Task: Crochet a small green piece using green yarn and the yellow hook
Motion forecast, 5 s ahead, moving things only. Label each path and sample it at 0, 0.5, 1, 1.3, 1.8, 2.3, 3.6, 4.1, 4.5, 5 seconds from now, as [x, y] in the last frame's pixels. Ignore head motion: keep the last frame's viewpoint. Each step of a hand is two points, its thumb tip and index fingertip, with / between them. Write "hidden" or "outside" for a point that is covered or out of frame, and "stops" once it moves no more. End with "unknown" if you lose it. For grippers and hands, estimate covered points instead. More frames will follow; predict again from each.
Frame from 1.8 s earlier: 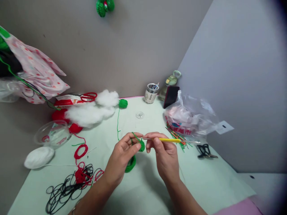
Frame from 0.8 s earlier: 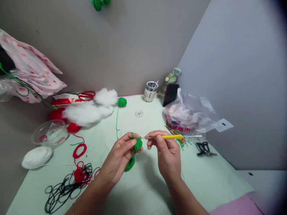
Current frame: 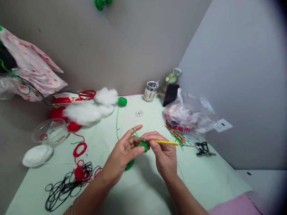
yellow-handled crochet hook: [168, 143] [172, 137] [170, 136] [168, 136] [168, 134] [168, 136] [174, 146] [172, 145] [170, 147] [168, 146]
left hand: [147, 145]/[143, 126] [141, 141]/[141, 130] [145, 143]/[144, 132] [145, 144]/[144, 134] [143, 143]/[143, 132] [145, 145]/[143, 134] [141, 141]/[138, 141] [141, 141]/[138, 143] [143, 142]/[141, 139] [147, 146]/[140, 124]
right hand: [151, 139]/[144, 140] [158, 135]/[150, 139] [156, 137]/[148, 140] [153, 137]/[146, 140] [157, 133]/[150, 137] [155, 136]/[147, 139] [156, 140]/[150, 142] [155, 141]/[149, 144] [152, 142]/[146, 144] [150, 143]/[144, 144]

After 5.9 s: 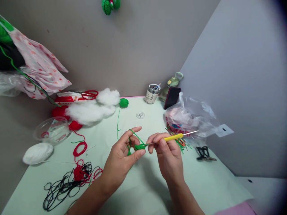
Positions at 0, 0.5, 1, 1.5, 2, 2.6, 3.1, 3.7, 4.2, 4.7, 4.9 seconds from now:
yellow-handled crochet hook: [173, 137] [170, 137] [174, 139] [176, 147] [179, 146] [175, 144] [175, 142] [175, 145] [179, 145] [173, 138] [175, 148]
left hand: [145, 149]/[140, 129] [145, 147]/[140, 129] [142, 143]/[141, 130] [142, 142]/[140, 129] [144, 143]/[143, 131] [143, 141]/[143, 132] [143, 144]/[143, 133] [143, 142]/[142, 129] [143, 141]/[145, 134] [143, 145]/[145, 136] [143, 147]/[143, 135]
right hand: [161, 138]/[154, 143] [159, 136]/[152, 141] [161, 138]/[154, 141] [158, 142]/[150, 146] [158, 143]/[150, 144] [156, 142]/[150, 143] [159, 141]/[152, 144] [157, 142]/[150, 145] [157, 142]/[151, 142] [160, 138]/[154, 142] [156, 145]/[148, 147]

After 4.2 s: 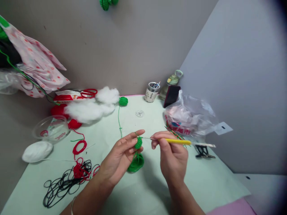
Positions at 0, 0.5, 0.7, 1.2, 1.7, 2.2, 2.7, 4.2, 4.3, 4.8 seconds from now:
yellow-handled crochet hook: [178, 142] [172, 135] [174, 145] [173, 143] [175, 141] [173, 135] [155, 171] [168, 162] [154, 170] [167, 154]
left hand: [142, 139]/[144, 131] [142, 143]/[143, 133] [142, 144]/[142, 133] [144, 142]/[143, 130] [142, 139]/[142, 130] [142, 141]/[143, 132] [146, 144]/[143, 130] [143, 143]/[140, 130] [144, 141]/[141, 128] [145, 141]/[143, 129]
right hand: [156, 140]/[150, 140] [159, 135]/[152, 139] [155, 142]/[147, 144] [155, 140]/[149, 142] [156, 139]/[149, 140] [160, 135]/[151, 139] [146, 150]/[139, 145] [148, 148]/[140, 147] [146, 149]/[138, 147] [147, 146]/[140, 143]

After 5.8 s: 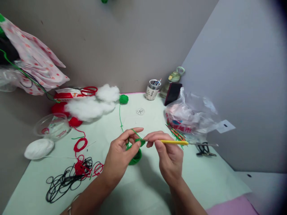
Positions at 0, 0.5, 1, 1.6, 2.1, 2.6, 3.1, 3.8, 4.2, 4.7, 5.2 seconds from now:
yellow-handled crochet hook: [175, 142] [154, 170] [171, 144] [169, 142] [178, 141] [172, 138] [173, 132] [172, 162] [180, 143] [176, 147] [173, 134]
right hand: [156, 139]/[148, 142] [145, 146]/[137, 142] [154, 139]/[147, 140] [153, 137]/[147, 138] [156, 139]/[148, 139] [155, 136]/[149, 138] [161, 132]/[154, 137] [150, 148]/[142, 146] [160, 139]/[152, 141] [154, 141]/[148, 139] [160, 134]/[153, 137]

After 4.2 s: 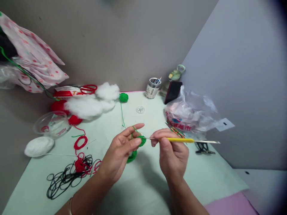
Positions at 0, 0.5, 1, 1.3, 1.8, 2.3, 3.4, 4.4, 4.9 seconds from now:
yellow-handled crochet hook: [180, 140] [176, 145] [172, 132] [175, 133] [155, 173] [173, 146] [171, 130] [177, 148] [184, 144]
right hand: [160, 137]/[152, 138] [154, 139]/[148, 137] [160, 132]/[153, 134] [159, 134]/[152, 138] [146, 148]/[138, 145] [152, 140]/[145, 140] [160, 130]/[154, 135] [156, 143]/[148, 142] [159, 140]/[152, 139]

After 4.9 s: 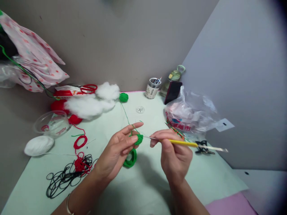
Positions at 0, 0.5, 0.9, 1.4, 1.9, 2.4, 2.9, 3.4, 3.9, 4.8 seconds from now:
yellow-handled crochet hook: [183, 143] [172, 148] [173, 133] [174, 132] [171, 158] [173, 135] [173, 133] [173, 147] [174, 138] [169, 129]
left hand: [143, 136]/[144, 124] [143, 135]/[146, 128] [146, 142]/[147, 128] [144, 143]/[146, 129] [144, 137]/[146, 126] [144, 141]/[146, 126] [144, 139]/[146, 127] [142, 140]/[143, 128] [143, 138]/[144, 125] [144, 142]/[146, 127]
right hand: [159, 139]/[151, 138] [153, 140]/[146, 137] [155, 133]/[150, 134] [160, 133]/[153, 137] [152, 143]/[145, 140] [158, 134]/[151, 138] [157, 133]/[151, 135] [152, 141]/[143, 141] [157, 136]/[149, 138] [158, 129]/[153, 134]

